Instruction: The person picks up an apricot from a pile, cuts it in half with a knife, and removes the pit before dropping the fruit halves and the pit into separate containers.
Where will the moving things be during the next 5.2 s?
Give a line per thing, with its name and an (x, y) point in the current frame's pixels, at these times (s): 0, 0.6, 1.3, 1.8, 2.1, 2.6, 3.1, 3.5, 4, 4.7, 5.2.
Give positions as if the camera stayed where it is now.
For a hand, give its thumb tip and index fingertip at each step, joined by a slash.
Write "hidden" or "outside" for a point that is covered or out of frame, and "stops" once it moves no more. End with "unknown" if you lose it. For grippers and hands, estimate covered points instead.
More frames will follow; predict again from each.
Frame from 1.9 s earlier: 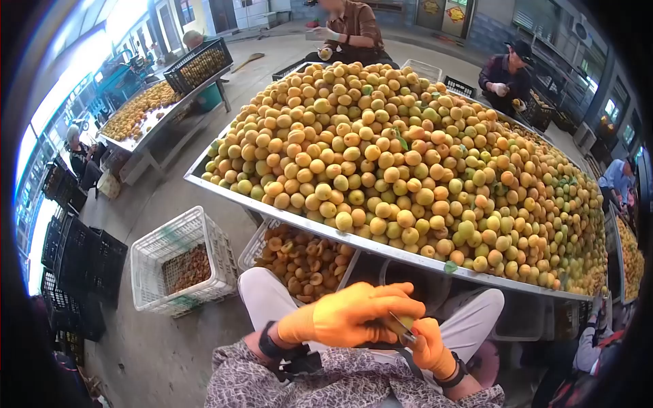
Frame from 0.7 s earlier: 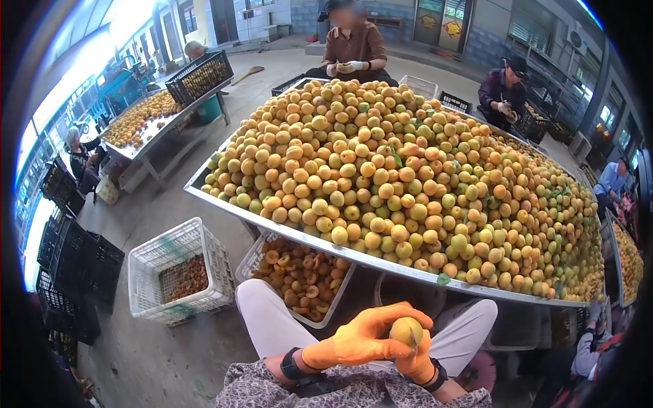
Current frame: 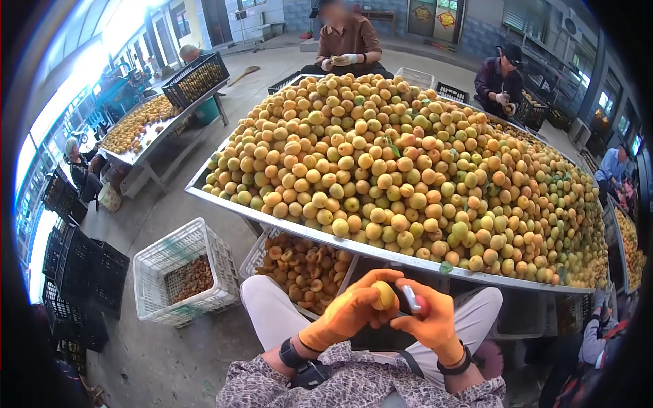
red-handled curved knife: (410, 298) (409, 269) (350, 266) (314, 274) (429, 280) (401, 274) (409, 277) (459, 275) (472, 281) (438, 265) (405, 281)
yellow apricot: (383, 296) (374, 303) (320, 291) (317, 288) (416, 288) (385, 295) hidden hidden hidden hidden hidden
yellow apricot: hidden hidden hidden hidden hidden hidden hidden hidden hidden (410, 248) (387, 277)
left hand: (377, 290)/(398, 277) (357, 294)/(376, 283) (286, 270)/(317, 275) (305, 271)/(323, 275) (402, 273)/(408, 285) (387, 277)/(399, 289) (308, 239)/(298, 225) (403, 206)/(407, 199) (439, 199)/(442, 196) (405, 250)/(413, 231) (392, 280)/(396, 261)
right hand: (393, 319)/(401, 289) (403, 315)/(378, 289) (321, 303)/(331, 274) (312, 290)/(313, 267) (407, 288)/(414, 277) (392, 289)/(407, 270) (401, 285)/(404, 287) (457, 286)/(449, 288) (470, 291)/(465, 292) (449, 282)/(425, 294) (413, 297)/(399, 303)

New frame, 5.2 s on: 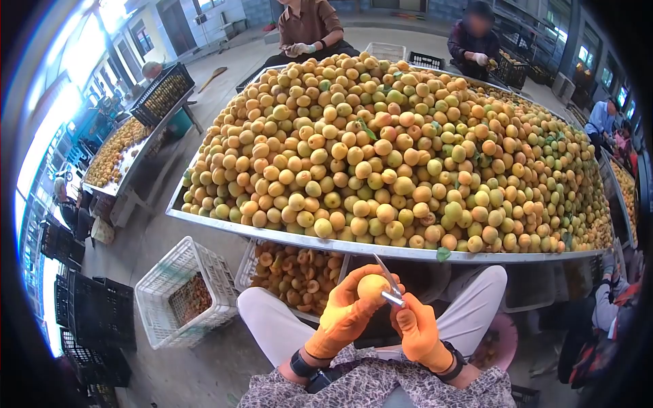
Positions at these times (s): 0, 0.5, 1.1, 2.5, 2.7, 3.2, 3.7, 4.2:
red-handled curved knife: (394, 292) (393, 284) (393, 302) (382, 315) (382, 322) (404, 337) (405, 332) (407, 327)
yellow apricot: (372, 290) (373, 289) (363, 288) (366, 302) (365, 313) (386, 337) (386, 331) (392, 322)
left hand: (377, 295)/(382, 268) (381, 303)/(382, 270) (354, 297)/(369, 267) (352, 314)/(379, 279) (361, 329)/(380, 288) (377, 366)/(412, 305) (378, 359)/(412, 306) (379, 341)/(411, 298)
right hand: (402, 312)/(391, 313) (407, 291)/(401, 314) (405, 321)/(400, 335) (387, 338)/(381, 340) (384, 343)/(384, 344) (396, 348)/(381, 325) (401, 345)/(381, 322) (402, 337)/(392, 333)

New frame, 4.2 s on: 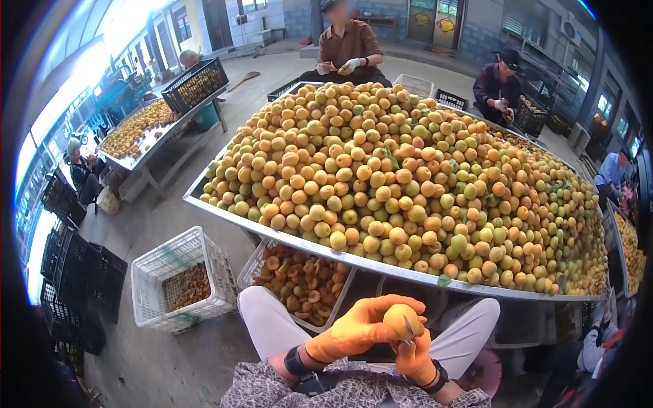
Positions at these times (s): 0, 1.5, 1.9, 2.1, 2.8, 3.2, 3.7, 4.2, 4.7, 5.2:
red-handled curved knife: (410, 333) (377, 310) (404, 276) (410, 279) (448, 306) (463, 318) (438, 308) (472, 287) (448, 285) (450, 293)
yellow apricot: (401, 321) (373, 313) (368, 310) (383, 314) (418, 331) (431, 335) (426, 316) (457, 294) (314, 273) hidden
left hand: (391, 333)/(418, 305) (366, 299)/(377, 291) (352, 294)/(367, 293) (368, 304)/(372, 310) (430, 349)/(433, 303) (441, 357)/(445, 315) (430, 315)/(437, 308) (430, 294)/(427, 293) (321, 272)/(315, 255) (395, 242)/(413, 228)
right hand: (406, 339)/(394, 338) (361, 328)/(373, 299) (390, 309)/(377, 296) (388, 314)/(383, 299) (419, 338)/(422, 318) (435, 342)/(434, 327) (423, 323)/(426, 308) (457, 295)/(461, 285) (433, 294)/(435, 287) (439, 307)/(438, 303)

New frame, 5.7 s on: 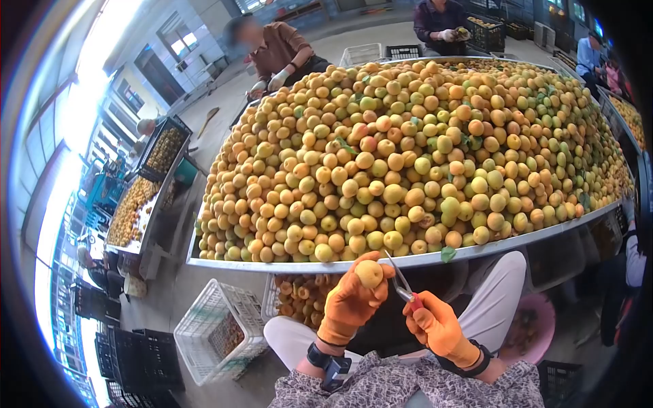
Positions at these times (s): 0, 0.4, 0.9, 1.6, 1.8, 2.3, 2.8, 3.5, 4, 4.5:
red-handled curved knife: (405, 290) (389, 316) (376, 320) (380, 305) (424, 323) (377, 321) (392, 341) (405, 359) (398, 340) (405, 346)
yellow apricot: (368, 273) (360, 301) (357, 320) (362, 309) (335, 301) (355, 312) (370, 345) (370, 354) (370, 342) (376, 344)
left hand: (347, 276)/(372, 253) (340, 300)/(367, 279) (339, 325)/(369, 299) (357, 311)/(368, 293) (321, 301)/(352, 288) (335, 317)/(373, 291) (377, 365)/(383, 322) (372, 386)/(390, 334) (376, 364)/(390, 323) (385, 370)/(395, 327)
right hand: (419, 307)/(407, 313) (399, 334)/(389, 340) (385, 341)/(383, 345) (391, 313)/(396, 336) (426, 322)/(429, 350) (387, 341)/(390, 349) (397, 358)/(391, 355) (401, 363)/(383, 350) (400, 353)/(397, 352) (399, 354)/(385, 347)

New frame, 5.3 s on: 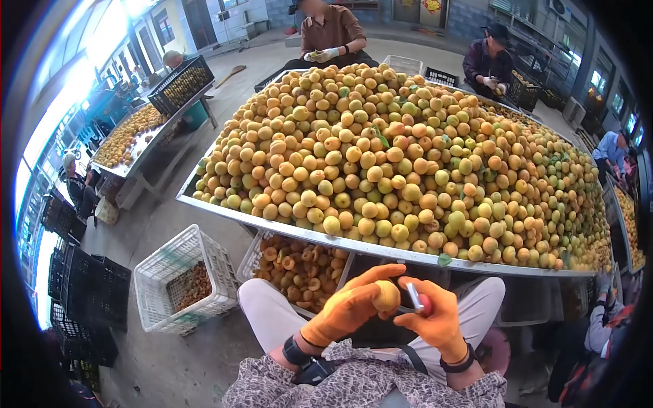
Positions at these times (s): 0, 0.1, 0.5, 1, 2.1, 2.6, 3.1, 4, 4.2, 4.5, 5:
red-handled curved knife: (415, 299) (393, 295) (385, 311) (426, 265) (344, 305) (335, 327) (439, 273) (457, 276) (467, 276) (459, 252) (416, 280)
yellow apricot: (386, 297) (386, 303) (388, 304) (392, 290) (343, 321) (344, 321) hidden hidden hidden hidden hidden
yellow apricot: hidden hidden hidden hidden hidden hidden hidden hidden (405, 150) (418, 214) (395, 278)
left hand: (373, 287)/(402, 274) (379, 286)/(404, 276) (393, 297)/(402, 288) (379, 271)/(392, 268) (335, 294)/(350, 304) (336, 298)/(355, 315) (282, 245)/(280, 243) (398, 165)/(408, 145) (404, 161)/(411, 140) (423, 229)/(424, 201) (392, 290)/(411, 262)
right hand: (394, 320)/(404, 284) (384, 322)/(389, 284) (378, 318)/(388, 283) (417, 285)/(391, 281) (346, 320)/(344, 301) (342, 329)/(346, 318) (429, 280)/(440, 275) (457, 289)/(455, 297) (467, 286)/(463, 292) (472, 266)/(444, 275) (423, 297)/(410, 305)

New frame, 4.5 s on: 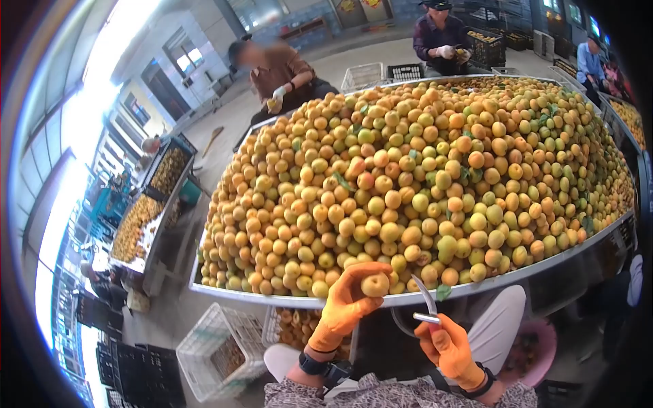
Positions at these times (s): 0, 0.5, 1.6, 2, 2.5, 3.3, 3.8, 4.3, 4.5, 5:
red-handled curved knife: (430, 312) (383, 352) (415, 338) (371, 368) (367, 372) (377, 380) (374, 375) (389, 375) (384, 380) (367, 363)
yellow apricot: (374, 285) (360, 354) (352, 345) (340, 364) (344, 373) (349, 384) (343, 380) (346, 384) (342, 386) (361, 370)
left hand: (383, 300)/(380, 267) (363, 362)/(370, 340) (367, 353)/(359, 332) (329, 381)/(352, 342) (341, 383)/(347, 353) (356, 400)/(360, 368) (352, 394)/(352, 372) (354, 405)/(359, 367) (348, 407)/(355, 367) (347, 368)/(368, 345)
right hand: (441, 331)/(420, 335) (386, 371)/(385, 371) (425, 346)/(424, 356) (377, 388)/(383, 384) (366, 388)/(378, 384) (367, 392)/(369, 385) (369, 385)/(378, 381) (374, 379)/(382, 379) (375, 386)/(382, 380) (362, 383)/(363, 349)

